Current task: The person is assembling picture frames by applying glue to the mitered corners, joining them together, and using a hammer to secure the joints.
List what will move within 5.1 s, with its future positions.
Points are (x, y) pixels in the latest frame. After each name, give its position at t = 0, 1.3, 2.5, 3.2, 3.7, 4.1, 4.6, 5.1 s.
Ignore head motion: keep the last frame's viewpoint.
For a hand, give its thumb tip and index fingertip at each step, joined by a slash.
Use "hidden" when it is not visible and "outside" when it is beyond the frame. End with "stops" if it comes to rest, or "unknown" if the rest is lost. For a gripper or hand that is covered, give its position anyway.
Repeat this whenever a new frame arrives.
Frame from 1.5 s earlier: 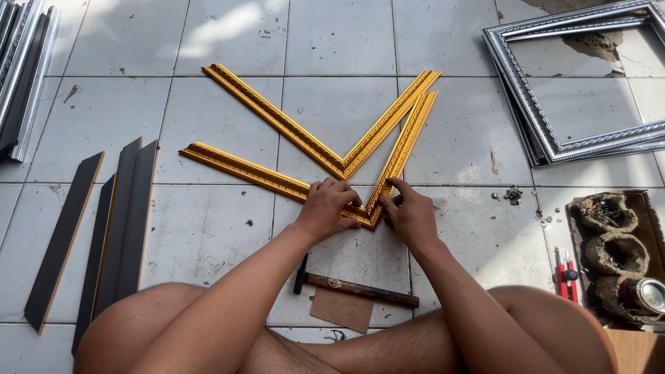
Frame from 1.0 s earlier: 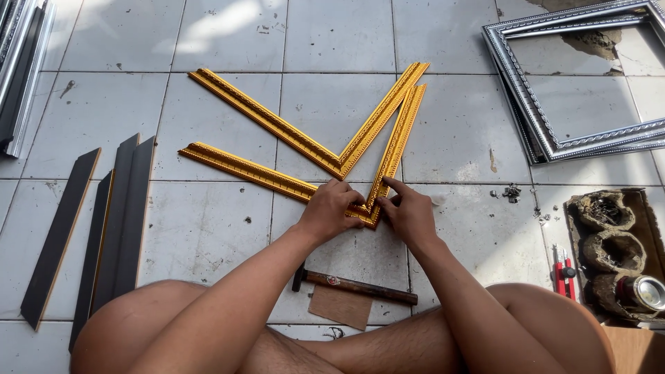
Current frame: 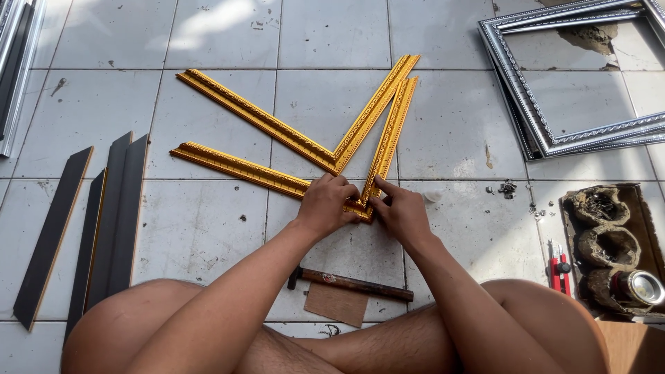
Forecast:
small white glue bottle: (431, 198) (431, 198) (395, 219) (387, 217) (385, 221) stops
left hand: (356, 218)/(355, 198) (355, 216)/(366, 200) (356, 215)/(366, 200) (358, 216)/(372, 194) (359, 214)/(375, 202) (359, 214)/(376, 204) (357, 214)/(376, 185) (359, 214)/(374, 191)
right hand: (374, 200)/(377, 177) (374, 207)/(374, 185) (386, 228)/(396, 221) (378, 218)/(386, 222) (380, 231)/(388, 227) (381, 234)/(393, 226) (380, 215)/(392, 218) (378, 217)/(389, 220)

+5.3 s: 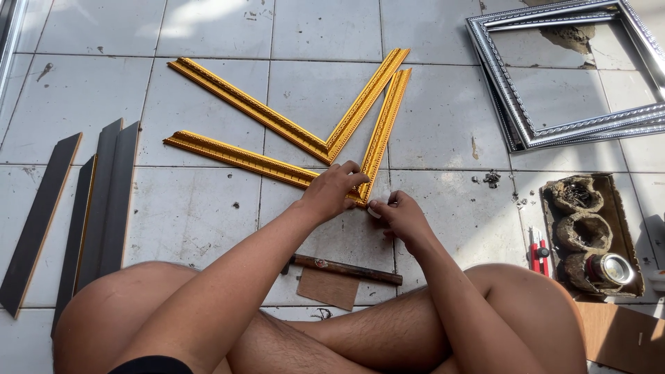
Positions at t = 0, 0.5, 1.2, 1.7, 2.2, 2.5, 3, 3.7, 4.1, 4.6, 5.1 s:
small white glue bottle: (375, 208) (375, 208) (375, 209) (375, 208) (375, 208) (375, 202) (376, 204) (377, 215) (370, 220) stops
left hand: (351, 203)/(364, 183) (350, 203)/(364, 183) (349, 202)/(363, 184) (349, 203)/(363, 185) (350, 202)/(364, 187) (350, 199)/(370, 187) (351, 192)/(368, 196) stops
right hand: (371, 204)/(382, 208) (370, 204)/(382, 208) (370, 204)/(383, 207) (370, 204)/(381, 208) (369, 205)/(382, 208) (368, 206)/(380, 208) (366, 209)/(378, 210) (371, 226)/(383, 221) (368, 233)/(381, 231) stops

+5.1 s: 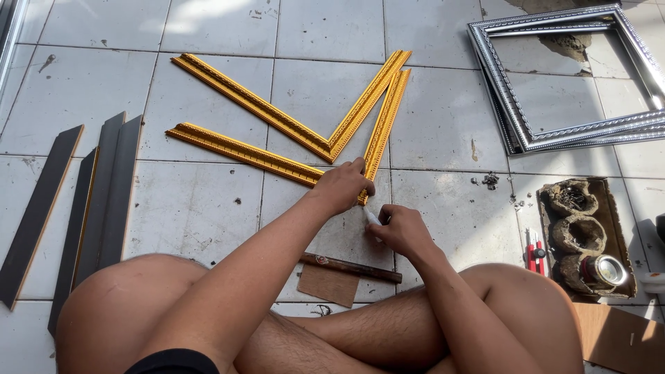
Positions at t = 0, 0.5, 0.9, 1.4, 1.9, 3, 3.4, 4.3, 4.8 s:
gold L-shaped frame half: (362, 196) (361, 196) (362, 196) (360, 196) (359, 197) (358, 197) (360, 194) (375, 209) (360, 216)
small white glue bottle: (372, 217) (372, 217) (373, 216) (372, 216) (412, 185) stops
left hand: (353, 194)/(368, 195) (354, 193)/(369, 194) (354, 194)/(369, 194) (353, 196)/(368, 194) (354, 199)/(366, 196) (351, 198)/(364, 198) (337, 194)/(360, 169) (341, 206)/(368, 184) (315, 201)/(294, 202)
right hand: (372, 229)/(382, 230) (372, 229)/(382, 230) (372, 229)/(382, 231) (372, 230)/(383, 232) (406, 188)/(417, 182) (368, 221)/(372, 205) (390, 196)/(388, 199) (395, 184)/(388, 192) (376, 190)/(369, 204)

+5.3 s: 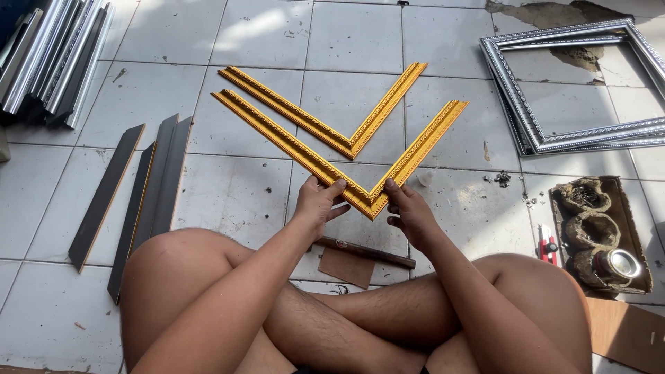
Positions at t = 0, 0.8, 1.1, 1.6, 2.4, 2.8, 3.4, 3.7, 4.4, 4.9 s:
gold L-shaped frame half: (371, 207) (359, 196) (355, 194) (354, 193) (353, 195) (353, 193) (359, 199) (360, 199) (359, 199) (353, 186)
small white glue bottle: (424, 181) (424, 181) (424, 181) hidden hidden (387, 191) (387, 203) (387, 202) (387, 201) (420, 178)
left hand: (343, 183)/(328, 177) (364, 209)/(348, 146) (369, 203)/(357, 168) (358, 206)/(361, 179) (355, 210)/(362, 180) (355, 209)/(361, 181) (356, 211)/(370, 186) (356, 212)/(370, 186) (356, 212)/(369, 186) (363, 209)/(362, 176)
right hand: (387, 178)/(385, 194) (373, 195)/(379, 198) (361, 205)/(369, 204) (358, 210)/(358, 192) (403, 204)/(397, 189) (385, 203)/(381, 188) (383, 213)/(378, 203) (381, 213)/(378, 205) (380, 211)/(378, 206) (415, 183)/(419, 176)

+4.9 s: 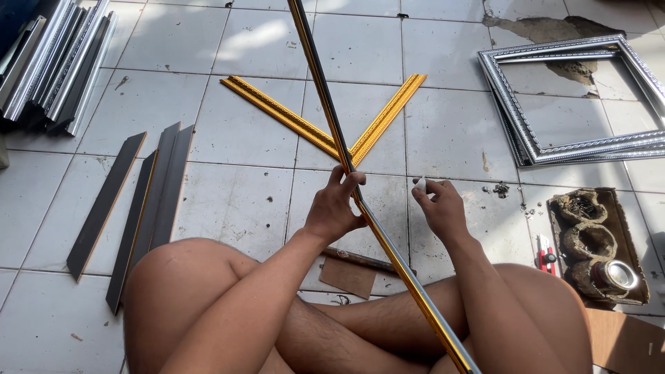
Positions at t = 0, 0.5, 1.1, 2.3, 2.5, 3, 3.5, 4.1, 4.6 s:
gold L-shaped frame half: (355, 194) (359, 196) (363, 202) (371, 197) (371, 198) (370, 197) (368, 194) (360, 185) (363, 184)
small white glue bottle: (421, 186) (392, 203) (392, 205) (402, 201) (402, 200) (403, 199) (406, 198) (424, 184) (438, 194)
left hand: (365, 217)/(364, 184) (363, 216)/(367, 184) (366, 216)/(371, 189) (354, 194)/(366, 181) (353, 195)/(366, 182) (352, 195)/(365, 181) (353, 196)/(363, 180) (367, 198)/(348, 174) (375, 204)/(347, 176)
right hand: (416, 192)/(419, 184) (388, 214)/(387, 203) (382, 216)/(381, 210) (387, 209)/(390, 214) (388, 208)/(390, 214) (391, 205)/(394, 214) (393, 203)/(396, 213) (420, 187)/(423, 183) (433, 204)/(443, 194)

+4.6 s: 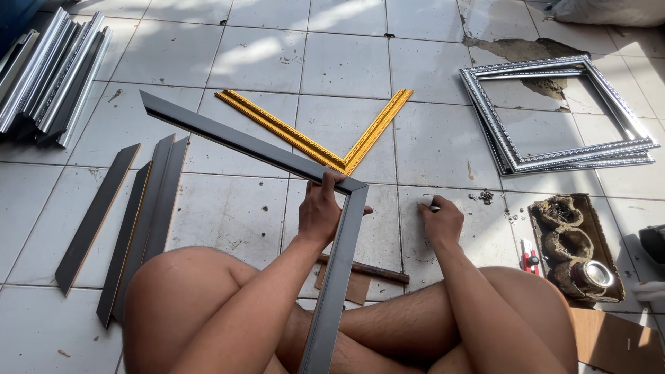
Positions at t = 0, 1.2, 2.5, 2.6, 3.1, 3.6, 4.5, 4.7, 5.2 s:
gold L-shaped frame half: (357, 190) (345, 200) (372, 207) (374, 208) (378, 205) (374, 206) (372, 214) (372, 212) (379, 216)
gold L-shaped frame half: (345, 167) (345, 167) (345, 167) (345, 167) (345, 167) (345, 167) (288, 191) (299, 187) (263, 178)
left hand: (369, 209)/(342, 182) (357, 208)/(339, 191) (347, 170)/(343, 170) (348, 172)/(344, 173) (350, 172)/(344, 174) (336, 184)/(340, 193) (300, 200)/(305, 184) (308, 197)/(312, 187) (331, 193)/(334, 158)
right hand: (423, 210)/(432, 201) (366, 216)/(379, 213) (420, 164)/(388, 166) (422, 161)/(390, 164) (423, 158)/(388, 162) (429, 162)/(390, 167) (421, 164)/(383, 173) (421, 165)/(383, 173) (415, 160)/(379, 172)

